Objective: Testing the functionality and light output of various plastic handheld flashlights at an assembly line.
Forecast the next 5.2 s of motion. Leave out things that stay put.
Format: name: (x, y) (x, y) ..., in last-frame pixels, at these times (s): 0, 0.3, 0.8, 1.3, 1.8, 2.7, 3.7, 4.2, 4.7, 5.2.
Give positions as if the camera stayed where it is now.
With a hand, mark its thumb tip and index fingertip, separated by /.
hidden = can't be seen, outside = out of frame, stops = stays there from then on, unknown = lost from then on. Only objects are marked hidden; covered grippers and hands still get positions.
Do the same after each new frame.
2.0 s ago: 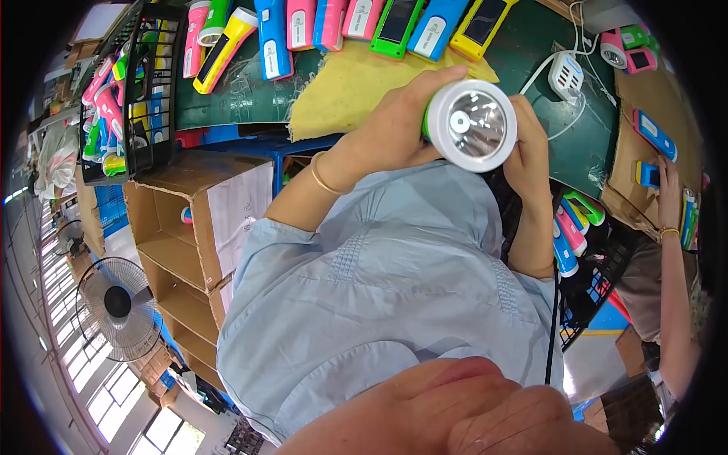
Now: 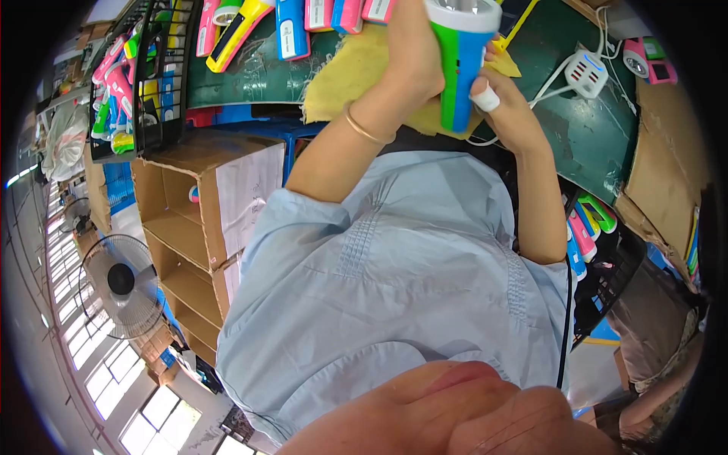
green and blue flashlight: (461, 63) (448, 53) (557, 59) (670, 144) stops
blue and yellow flashlight: hidden hidden hidden hidden hidden (483, 144) (455, 9) (469, 44) (449, 36) (483, 132)
white USB charging cable: (535, 100) (535, 100) (535, 100) (535, 100) (535, 100) (541, 92) (508, 126) (498, 134) (535, 101) (551, 83)
left hand: outside/(465, 5) outside outside outside unknown
right hand: (457, 79)/(447, 63) (471, 79)/(478, 56) (571, 95)/(554, 81) (662, 168)/(671, 176) (599, 102)/(581, 84) (472, 130)/(482, 86) (543, 87)/(530, 70) (503, 59)/(503, 48) (458, 167)/(447, 150) (491, 109)/(496, 74)

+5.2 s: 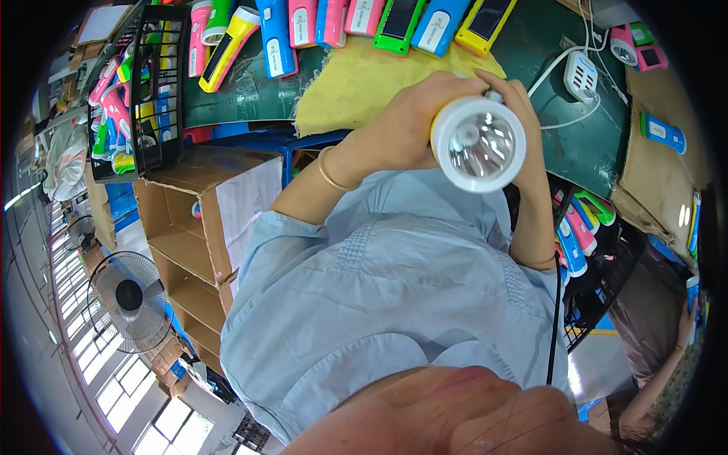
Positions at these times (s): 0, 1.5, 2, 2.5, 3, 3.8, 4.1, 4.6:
blue and yellow flashlight: (472, 139) (444, 67) (428, 54) (437, 60) (478, 69) (668, 180) stops
pink and yellow flashlight: hidden hidden hidden hidden hidden hidden outside (427, 82)
white USB charging cable: (537, 84) (477, 148) (500, 127) (534, 92) stops
left hand: (471, 158)/(485, 92) (472, 91)/(434, 35) (462, 64)/(424, 15) outside outside/(470, 6) unknown
right hand: (478, 116)/(480, 80) (472, 67)/(480, 70) (526, 98)/(524, 82) (452, 105)/(471, 68) (485, 89)/(470, 69) (623, 118)/(621, 96) (500, 25)/(500, 2) (472, 125)/(473, 93)

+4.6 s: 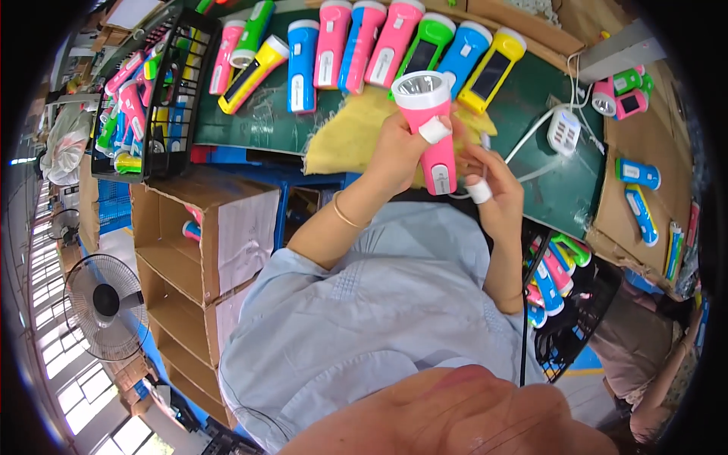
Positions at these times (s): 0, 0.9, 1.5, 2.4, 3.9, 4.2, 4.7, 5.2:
pink and yellow flashlight: (431, 134) (453, 95) (443, 87) (457, 121) (452, 172) (446, 142) (453, 143) (453, 133)
white USB charging cable: (518, 148) (483, 184) (485, 182) (481, 187) (514, 149) (511, 153) (473, 193) (463, 196)
left hand: (451, 131)/(454, 111) (473, 63)/(474, 53) (462, 34)/outside (464, 62)/(478, 77) (456, 200)/(453, 129) (468, 173)/(450, 104) (471, 165)/(453, 112) (478, 147)/(451, 96)
right hand: (465, 175)/(468, 147) (510, 154)/(504, 137) (511, 140)/(504, 127) (491, 145)/(489, 134) (476, 179)/(476, 174) (483, 174)/(480, 175) (478, 154)/(477, 155) (481, 136)/(485, 145)

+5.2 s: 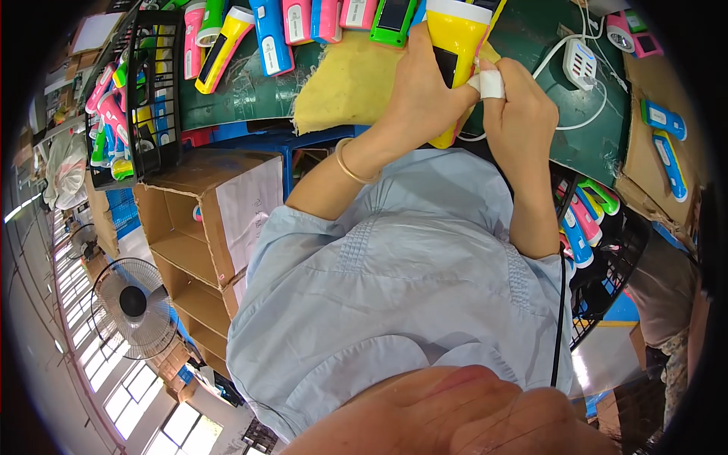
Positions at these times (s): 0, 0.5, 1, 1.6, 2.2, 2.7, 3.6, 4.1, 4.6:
pink and yellow flashlight: (454, 66) (461, 61) (462, 55) (446, 53) (445, 50) (442, 48) (681, 153) (675, 161) (675, 161)
pink and yellow flashlight: hidden hidden hidden hidden hidden hidden hidden outside (452, 61)
white USB charging cable: (475, 138) (485, 134) (488, 130) (537, 67) (537, 67) (537, 67) (537, 67) (537, 67) (534, 77)
left hand: (486, 80)/(444, 25) (487, 78)/(450, 22) (489, 76)/(449, 20) (442, 15)/(447, 3) outside outside/(446, 4) outside outside (475, 40)/(472, 32)
right hand: (487, 67)/(493, 77) (494, 67)/(498, 74) (486, 61)/(490, 60) (497, 90)/(484, 53) (448, 59)/(435, 46) (460, 66)/(458, 44) (681, 153)/(679, 151) (494, 52)/(468, 40) (483, 107)/(479, 84)

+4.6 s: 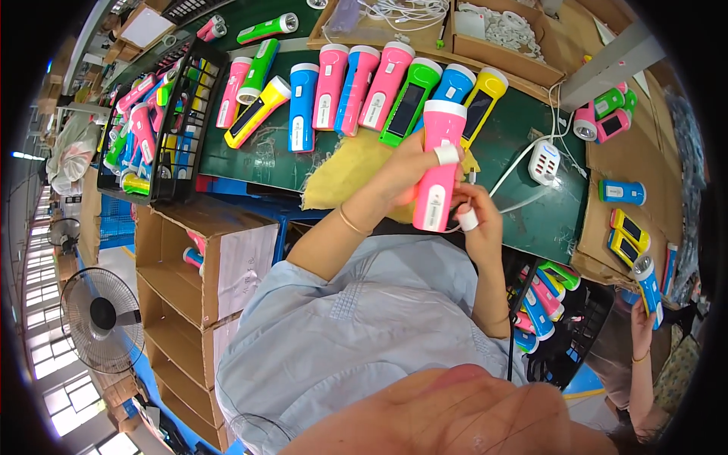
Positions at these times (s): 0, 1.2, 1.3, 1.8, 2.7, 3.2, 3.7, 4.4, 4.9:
pink and yellow flashlight: (439, 166) (513, 140) (499, 169) (509, 154) (497, 154) (460, 147) (448, 135) (440, 111) (444, 150)
blue flashlight with white rim: (648, 290) (647, 296) (641, 262) (277, 185) hidden hidden hidden hidden hidden
white USB charging cable: (503, 177) (459, 221) (459, 221) (459, 221) (459, 221) (507, 173) (464, 223) (470, 214) (467, 212)
left hand: (459, 150)/(458, 142) (615, 256)/(647, 248) (608, 216)/(627, 132) (214, 130)/(262, 90) (186, 228)/(179, 223) (473, 120)/(476, 120) (456, 100)/(470, 112) (443, 58)/(442, 45) (446, 92)/(458, 103)
right hand: (458, 204)/(458, 185) (486, 183)/(498, 167) (490, 184)/(502, 171) (502, 175)/(505, 172) (502, 179)/(488, 171) (479, 198)/(470, 186) (486, 202)/(482, 192) (487, 170)/(482, 157) (479, 150)/(470, 136)

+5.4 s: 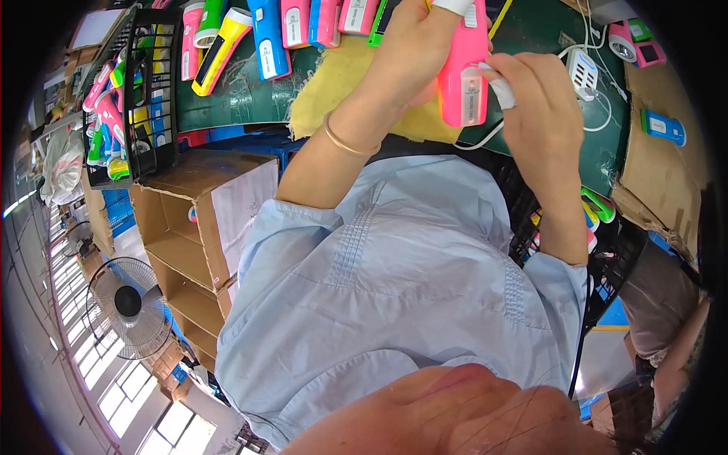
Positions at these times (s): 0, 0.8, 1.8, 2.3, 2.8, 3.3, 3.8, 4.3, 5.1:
pink and yellow flashlight: (464, 63) (444, 98) (454, 95) (463, 90) (469, 65) (441, 55) (453, 69) (437, 58) (657, 146)
white USB charging cable: (489, 136) (529, 89) (479, 145) (484, 144) (480, 139) (488, 135) (530, 81) stops
left hand: outside/(477, 5) (462, 129)/(470, 106) (487, 108)/(457, 60) (487, 103)/(467, 53) (494, 98)/(456, 40) (465, 46)/(448, 13) outside/(449, 12) outside outside
right hand: (506, 86)/(496, 62) (453, 161)/(472, 114) (506, 122)/(499, 121) (498, 106)/(493, 102) (491, 83)/(500, 91) (520, 103)/(509, 64) (451, 86)/(438, 58) (461, 76)/(478, 56) (658, 155)/(655, 149)

